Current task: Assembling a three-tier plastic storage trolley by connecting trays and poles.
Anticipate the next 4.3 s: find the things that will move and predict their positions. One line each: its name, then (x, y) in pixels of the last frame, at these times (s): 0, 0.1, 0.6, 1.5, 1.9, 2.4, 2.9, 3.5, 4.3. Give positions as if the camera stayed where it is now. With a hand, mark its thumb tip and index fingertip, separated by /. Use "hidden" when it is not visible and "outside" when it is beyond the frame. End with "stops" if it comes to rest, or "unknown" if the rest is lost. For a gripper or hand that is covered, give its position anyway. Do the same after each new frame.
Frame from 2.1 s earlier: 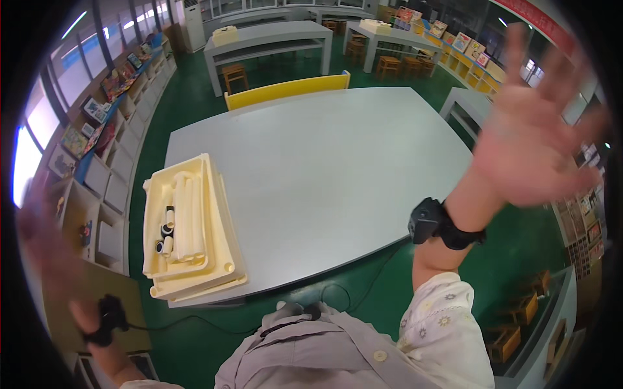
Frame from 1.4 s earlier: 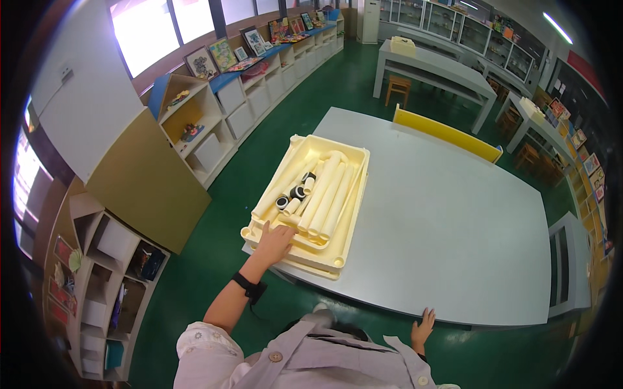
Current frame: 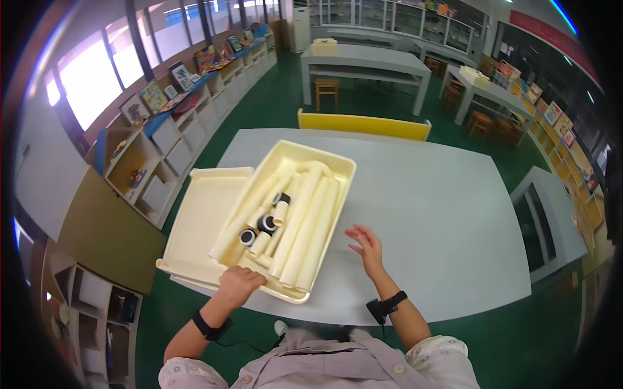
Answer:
deep cream plastic bin: (285, 219) (324, 231) (382, 268) (430, 257) (434, 250) (431, 253) (424, 255) stops
cream tray with protruding corner sockets: (202, 224) (202, 224) (202, 224) (202, 224) (202, 224) (202, 224) (186, 196) (187, 191) (314, 233)
left hand: (257, 282)/(259, 281) (288, 287)/(290, 285) (337, 307)/(341, 309) (381, 301)/(400, 283) (398, 303)/(415, 282) (333, 273)/(341, 254) (195, 231)/(185, 220) (191, 229)/(184, 218) (264, 262)/(273, 254)
right hand: (353, 235)/(350, 224) (374, 237)/(378, 226) (407, 281)/(419, 273) (441, 263)/(448, 256) (443, 254)/(457, 247) (455, 258)/(464, 251) (429, 250)/(433, 245) (341, 263)/(341, 262) (367, 269)/(374, 269)

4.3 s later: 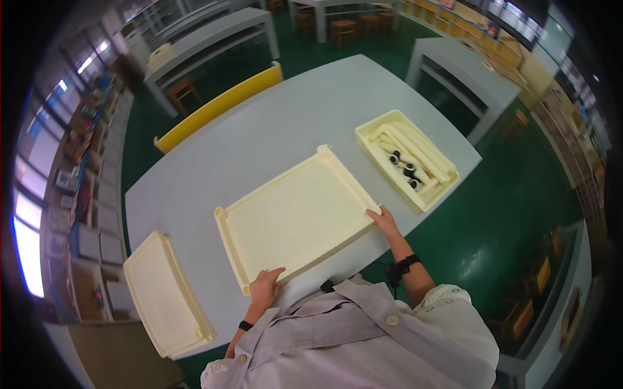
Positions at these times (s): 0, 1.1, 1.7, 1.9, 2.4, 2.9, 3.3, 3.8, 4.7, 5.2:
cream tray with protruding corner sockets: (297, 219) (311, 216) (309, 218) (306, 218) (303, 221) (300, 224) (300, 224) (300, 224) (301, 222) (306, 223)
cream U-shaped handle: (413, 156) (407, 156) (408, 155) (404, 155) (407, 126) (243, 243) (226, 255) (224, 272) (223, 259) (229, 259)
left hand: (282, 282)/(283, 269) (293, 288)/(296, 277) (295, 286)/(296, 275) (295, 285)/(296, 275) (297, 284)/(298, 273) (225, 236)/(243, 232) (225, 242)/(220, 240) (218, 271)/(241, 255) (225, 252)/(239, 250) (228, 257)/(210, 240)
right hand: (368, 209)/(370, 204) (423, 175)/(424, 182) (437, 172)/(431, 174) (437, 172)/(429, 177) (441, 161)/(434, 165) (296, 267)/(291, 260) (269, 299)/(261, 288) (290, 211)/(283, 214) (270, 294)/(262, 285) (290, 293)/(271, 281)

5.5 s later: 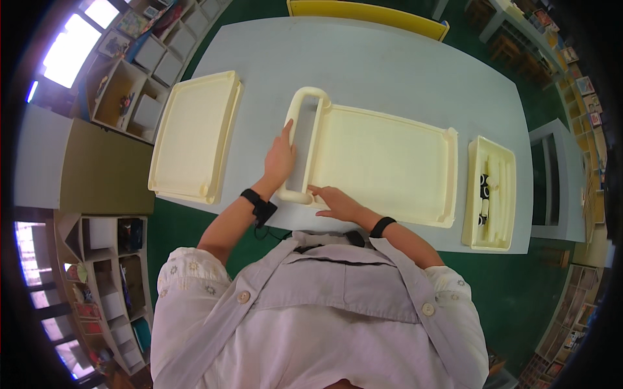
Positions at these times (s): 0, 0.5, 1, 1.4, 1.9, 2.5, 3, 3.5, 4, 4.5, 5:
cream tray with protruding corner sockets: (384, 165) (383, 162) (381, 132) (389, 120) (375, 104) (357, 71) (358, 52) (352, 54) stops
cream U-shaped handle: (302, 146) (302, 147) (303, 138) (374, 182) (394, 171) (431, 89) (422, 52) stops
cream tray with gridded underside: (195, 137) (195, 137) (195, 137) (195, 137) (195, 137) (195, 137) (195, 137) (195, 135) (208, 141) (239, 144) (302, 161)
left hand: (292, 144)/(289, 118) (291, 144)/(289, 119) (296, 138)/(280, 127) (320, 168)/(326, 168) (336, 154)/(339, 152) (358, 124)/(367, 107) (363, 89)/(366, 77) (225, 178)/(207, 156) (234, 187)/(226, 164) (258, 206)/(256, 181) (279, 228)/(291, 206)
right hand: (319, 212)/(310, 186) (321, 207)/(314, 189) (385, 173)/(390, 162) (432, 184)/(418, 187) (443, 154)/(429, 150) (447, 114)/(436, 108) (402, 178)/(407, 156) (405, 170)/(408, 149) (404, 165)/(407, 147) (393, 164)/(399, 149) (405, 126)/(392, 126)

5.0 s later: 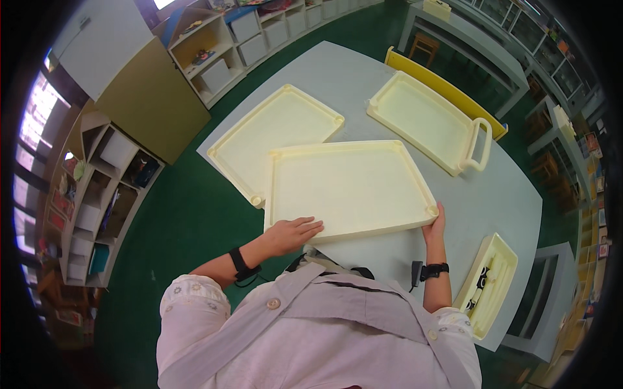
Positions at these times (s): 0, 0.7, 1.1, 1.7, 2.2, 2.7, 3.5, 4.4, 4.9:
cream tray with gridded underside: (349, 190) (399, 220) (384, 216) (384, 216) (395, 213) (458, 207) (357, 198) (372, 211) (370, 215)
left hand: (299, 237)/(321, 223) (335, 240)/(362, 233) (313, 225)/(325, 208) (316, 229)/(326, 223) (318, 225)/(339, 214) (378, 213)/(398, 203) (293, 184)/(296, 173) (309, 193)/(308, 181) (304, 230)/(303, 215)
right hand: (440, 200)/(429, 197) (469, 269)/(464, 266) (425, 278)/(426, 276) (424, 274)/(426, 276) (440, 267)/(441, 264) (511, 257)/(510, 239) (395, 269)/(401, 257) (463, 299)/(465, 299) (457, 295)/(472, 299)

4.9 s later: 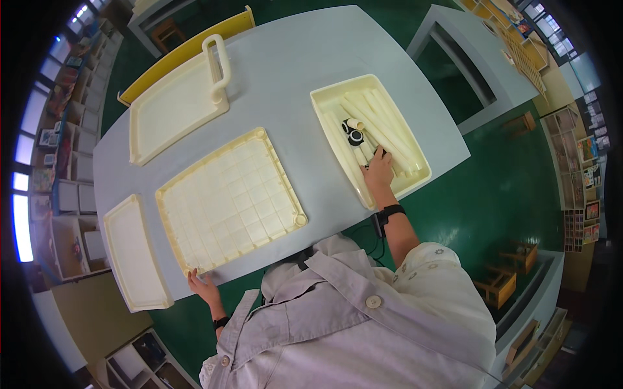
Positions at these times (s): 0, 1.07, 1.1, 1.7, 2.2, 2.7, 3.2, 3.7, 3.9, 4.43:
black caster wheel with cream stem: hidden (362, 144) (363, 145) (360, 147) (213, 239) (200, 256) (173, 282) stops
black caster wheel with cream stem: hidden hidden hidden (382, 134) (231, 203) (227, 218) (256, 227) (256, 232) (257, 227) (273, 209)
black caster wheel with cream stem: hidden (381, 172) (381, 172) (373, 164) (236, 236) (230, 243) (232, 249) stops
left hand: (205, 273)/(193, 268) (204, 275)/(196, 266) (203, 273)/(194, 265) (181, 245)/(171, 234) (237, 226)/(224, 208) (217, 241)/(208, 234) (186, 271)/(178, 268) (189, 267)/(182, 265) (191, 267)/(187, 266) (208, 248)/(199, 236)
right hand: (361, 164)/(380, 149) (368, 155)/(376, 132) (368, 155)/(376, 132) (371, 150)/(382, 125) (235, 222)/(225, 194) (230, 234)/(215, 207) (246, 228)/(240, 221) (250, 234)/(239, 230) (250, 231)/(243, 226) (265, 210)/(269, 202)

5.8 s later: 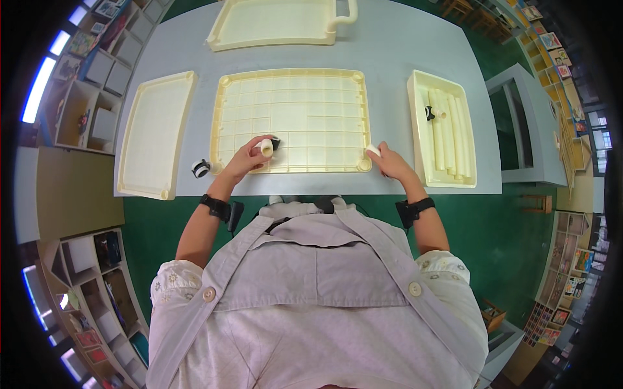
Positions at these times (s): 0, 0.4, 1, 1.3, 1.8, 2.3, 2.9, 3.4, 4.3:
cream tray with gridded underside: (292, 121) (292, 121) (292, 124) (292, 122) (294, 126) (295, 133) (293, 132) (283, 139) (287, 142)
black caster wheel with cream stem: (374, 152) (369, 166) (379, 170) (378, 172) hidden hidden hidden hidden hidden
black caster wheel with cream stem: (269, 147) (252, 149) (159, 120) (150, 112) (216, 76) hidden hidden hidden hidden
left hand: (268, 152)/(272, 138) (248, 128)/(257, 144) (160, 101)/(165, 102) (158, 96)/(159, 92) (216, 82)/(216, 73) (228, 82)/(230, 79) (225, 86)/(224, 74) (206, 104)/(209, 92) (207, 109)/(209, 99)
right hand: (370, 147)/(377, 153) (367, 161)/(376, 157) (360, 161)/(372, 166) (360, 157)/(372, 159) (373, 169)/(381, 167) (375, 175)/(384, 174) (366, 168)/(373, 166) (359, 176)/(360, 175) (364, 182)/(365, 183)

